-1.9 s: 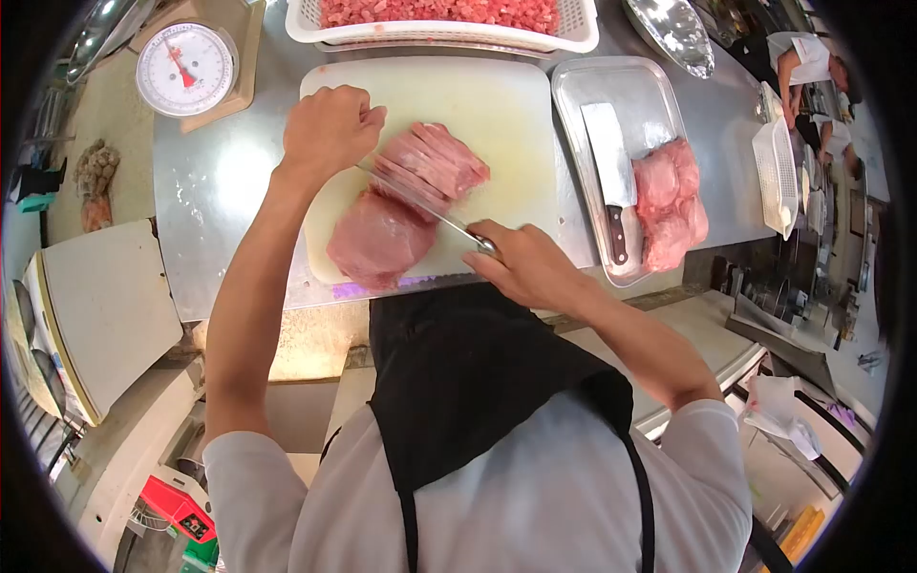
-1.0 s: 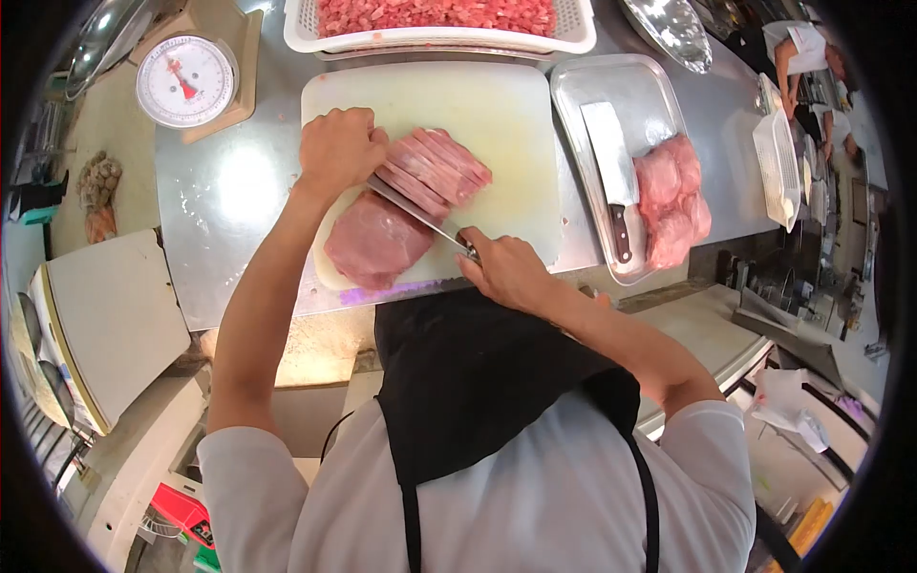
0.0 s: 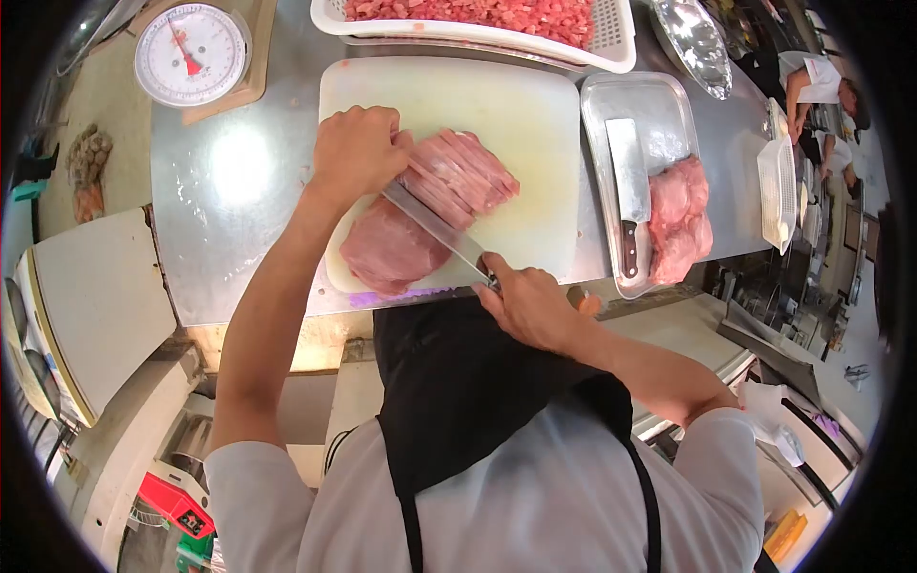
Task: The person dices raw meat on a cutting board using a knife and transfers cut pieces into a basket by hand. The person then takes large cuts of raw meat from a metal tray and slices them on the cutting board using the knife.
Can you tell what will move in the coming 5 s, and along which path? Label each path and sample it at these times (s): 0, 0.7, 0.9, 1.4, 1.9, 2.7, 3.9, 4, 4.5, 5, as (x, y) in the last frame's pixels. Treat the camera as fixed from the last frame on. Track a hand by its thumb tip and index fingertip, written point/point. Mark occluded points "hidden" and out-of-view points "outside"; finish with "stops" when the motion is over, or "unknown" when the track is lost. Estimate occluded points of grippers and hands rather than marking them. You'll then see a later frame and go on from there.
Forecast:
long metal-handled knife: (441, 232) (453, 246) (429, 221) (448, 254) (432, 241) (418, 240) (403, 234) (403, 232) (422, 271) (395, 236)
left hand: (400, 136)/(383, 143) (423, 146)/(398, 153) (399, 131)/(375, 139) (414, 148)/(389, 157) (400, 132)/(372, 141) (393, 127)/(368, 135) (374, 136)/(349, 149) (370, 133)/(344, 147) (399, 150)/(363, 162) (359, 135)/(342, 140)
right hand: (478, 287)/(491, 269) (493, 309)/(504, 289) (469, 280)/(476, 260) (488, 317)/(493, 286) (474, 298)/(476, 270) (459, 299)/(470, 278) (446, 290)/(455, 267) (445, 282)/(452, 258) (463, 338)/(476, 315) (433, 283)/(445, 262)

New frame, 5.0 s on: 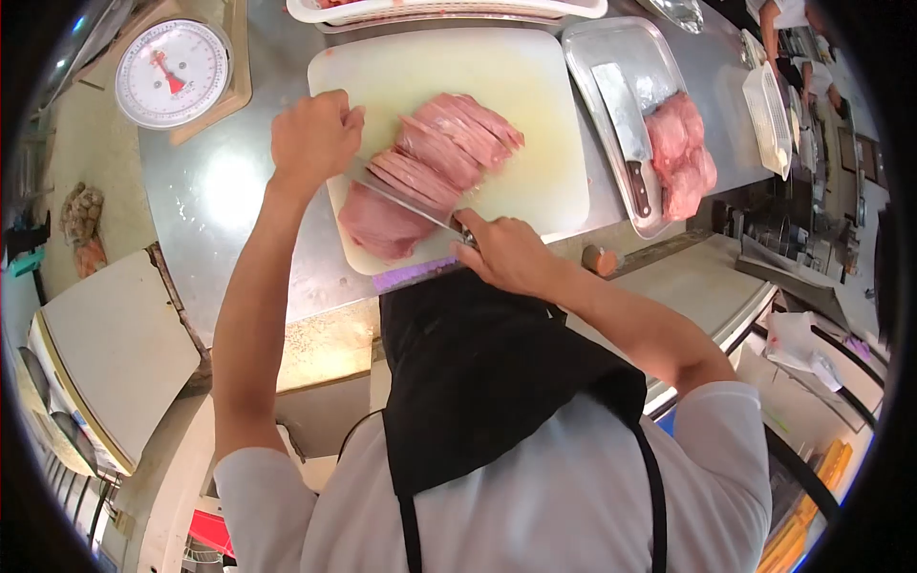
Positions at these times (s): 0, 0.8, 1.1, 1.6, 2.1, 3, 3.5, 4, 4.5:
long metal-handled knife: (410, 205) (515, 238) (565, 248) (693, 175) (650, 185) (592, 141) (591, 156) (584, 147) (578, 139)
rounded chunk of raw meat: (383, 223) (391, 212) (353, 259) (582, 136) (613, 116) stops
small stack of meat slices: (413, 182) (413, 182) (413, 182) (413, 182) (413, 182) (414, 168) (343, 63) (350, 76) (350, 76)
left hand: (356, 114)/(339, 122) (407, 198)/(341, 168) (384, 247)/(314, 245) (620, 149)/(606, 102) (593, 133)/(601, 104) (436, 177)/(388, 138) (355, 78)/(331, 30) (465, 143)/(422, 110) (469, 156)/(422, 120)
right hand: (457, 246)/(464, 224) (578, 287)/(569, 267) (617, 294)/(604, 274) (692, 243)/(682, 231) (664, 256)/(653, 244) (613, 207)/(603, 198) (600, 223)/(599, 211) (601, 220)/(599, 208) (606, 209)/(599, 194)

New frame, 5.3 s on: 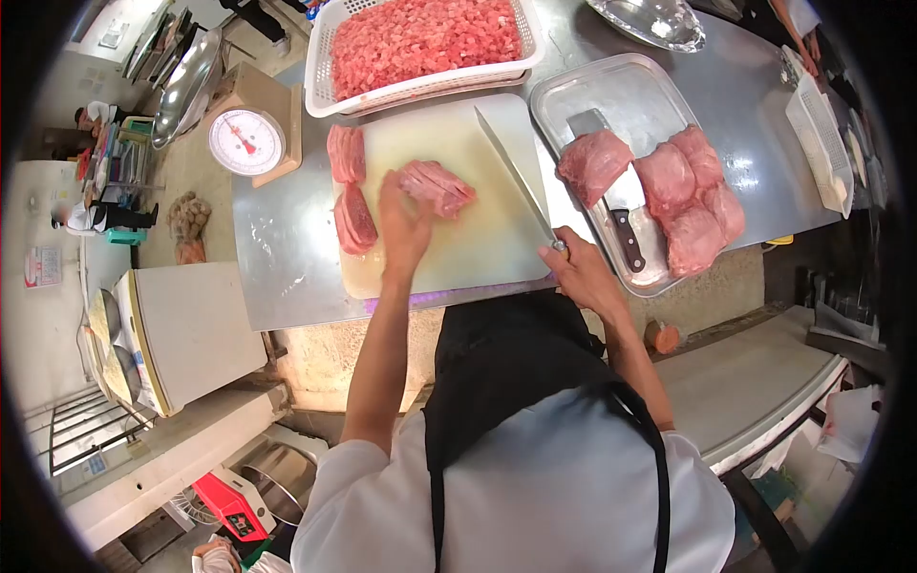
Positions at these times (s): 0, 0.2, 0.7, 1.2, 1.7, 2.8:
long metal-handled knife: (520, 182) (518, 182) (519, 184) (513, 190) (500, 202) (484, 187)
wide stack of meat slices: (430, 191) (431, 187) (387, 189) stops
end slices of raw meat: (451, 183) (451, 183) (451, 183) (459, 197) (483, 215) (485, 208)
left hand: (424, 200)/(395, 172) (433, 196)/(403, 166) (392, 185)/(388, 150) (457, 198)/(442, 164) (503, 244)/(463, 186) (472, 206)/(472, 192)
right hand: (542, 250)/(552, 242) (542, 250)/(552, 240) (542, 254)/(553, 242) (539, 254)/(549, 243) (528, 264)/(533, 261) (503, 247)/(516, 251)

